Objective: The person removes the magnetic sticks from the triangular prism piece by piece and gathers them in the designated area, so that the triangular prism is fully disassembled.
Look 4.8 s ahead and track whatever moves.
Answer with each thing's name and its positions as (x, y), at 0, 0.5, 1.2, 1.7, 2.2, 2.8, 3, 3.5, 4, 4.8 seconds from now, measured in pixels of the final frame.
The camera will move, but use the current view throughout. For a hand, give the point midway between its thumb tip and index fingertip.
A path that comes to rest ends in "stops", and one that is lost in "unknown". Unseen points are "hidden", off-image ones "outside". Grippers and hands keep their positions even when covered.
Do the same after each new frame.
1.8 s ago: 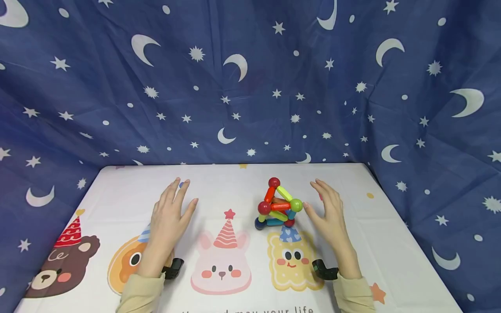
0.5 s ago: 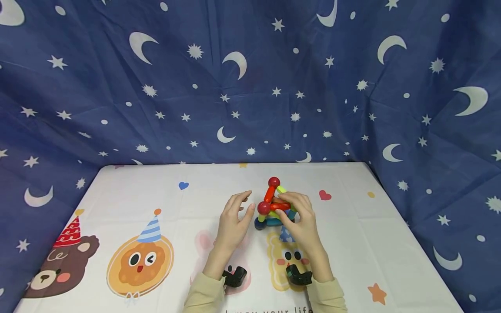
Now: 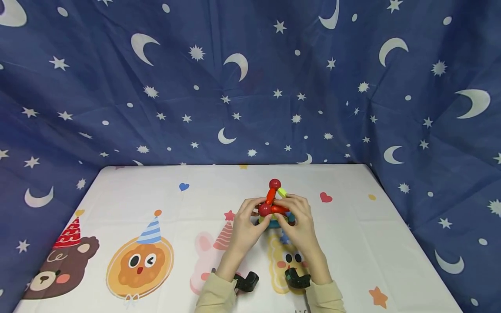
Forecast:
red magnetic ball: (265, 210) (265, 209) (265, 209) (265, 209) (265, 209) (265, 208) (265, 209) (259, 206) (246, 197) (237, 175)
left hand: (268, 207) (268, 209) (268, 209) (267, 209) (267, 209) (267, 209) (266, 209) (261, 206) (245, 195) (236, 174)
right hand: (273, 209) (271, 210) (271, 210) (271, 210) (271, 210) (271, 210) (273, 209) (274, 208) (281, 207) (292, 206)

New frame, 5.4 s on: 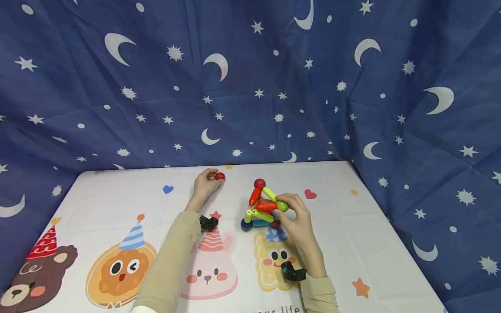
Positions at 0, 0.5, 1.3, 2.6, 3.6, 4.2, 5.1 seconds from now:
short red-orange magnetic stick: (267, 206) (267, 206) (267, 206) (271, 208) (250, 207) (217, 187) (215, 189)
left hand: (220, 176) (215, 175) (238, 191) (276, 206) (258, 204) (220, 187) (215, 188)

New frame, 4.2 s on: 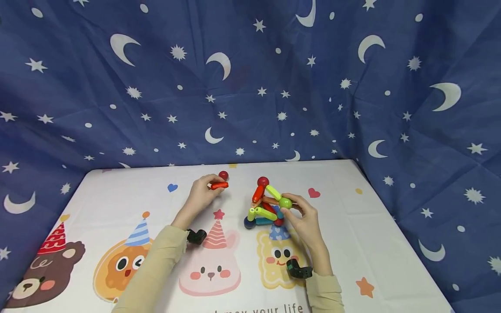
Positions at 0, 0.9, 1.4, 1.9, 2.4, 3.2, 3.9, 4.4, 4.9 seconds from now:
short red-orange magnetic stick: (258, 194) (258, 194) (258, 194) (258, 194) (259, 192) (252, 192) (229, 190) (217, 190) (215, 194)
left hand: (223, 185) (218, 186) (218, 182) (240, 188) (259, 189) (259, 189) (233, 190) (217, 191) (210, 194)
right hand: (281, 202) (281, 203) (281, 203) (279, 193) (267, 179) (260, 179) (267, 181) (280, 191) (284, 201)

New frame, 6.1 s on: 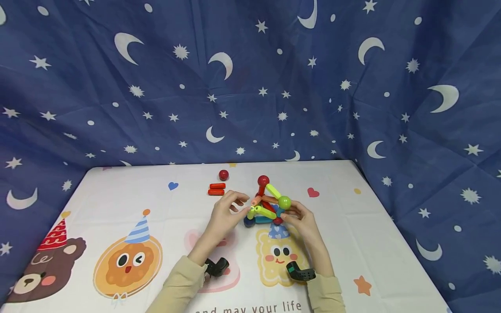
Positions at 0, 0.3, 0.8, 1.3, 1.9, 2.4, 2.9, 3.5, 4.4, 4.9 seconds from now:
long neon yellow magnetic stick: (266, 212) (266, 212) (266, 217) (266, 219) (262, 226) (234, 215) (197, 195) (187, 190) stops
left hand: (248, 203) (262, 210) (267, 215) (267, 220) (263, 228) (224, 217) (189, 198) (178, 191) (182, 181) (232, 196)
right hand: (282, 209) (279, 212) (276, 216) (277, 217) (277, 217) (277, 216) (277, 217) (277, 216) (278, 211) (283, 196)

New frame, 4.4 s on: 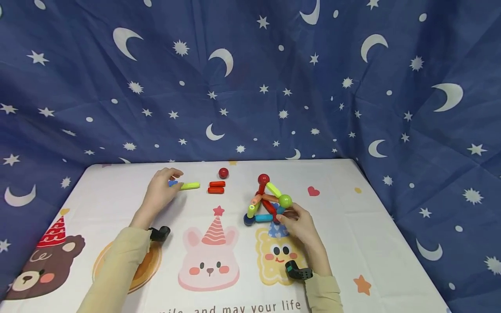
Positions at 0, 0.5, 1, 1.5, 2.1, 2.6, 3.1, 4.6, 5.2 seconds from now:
short neon yellow magnetic stick: (251, 210) (251, 210) (251, 209) (253, 208) (246, 205) (245, 205) (243, 206) (216, 199) (215, 197)
left hand: (181, 179) (232, 194) (258, 202) (262, 200) (251, 204) (247, 206) (246, 208) (216, 200) (211, 197)
right hand: (278, 210) (283, 195) (283, 196) (295, 189) (297, 205) (296, 203) (245, 212) (244, 213) (249, 212)

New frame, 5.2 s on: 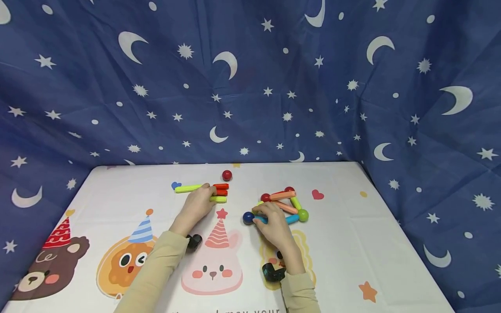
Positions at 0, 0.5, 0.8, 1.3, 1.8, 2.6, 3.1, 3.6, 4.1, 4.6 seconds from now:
dark blue magnetic ball: (248, 217) (248, 217) (248, 217) (248, 217) (247, 217) (222, 190) (212, 173) stops
left hand: (215, 199) (233, 206) (248, 217) (251, 218) (250, 218) (223, 191) (213, 174) (214, 175) (215, 174) (219, 173)

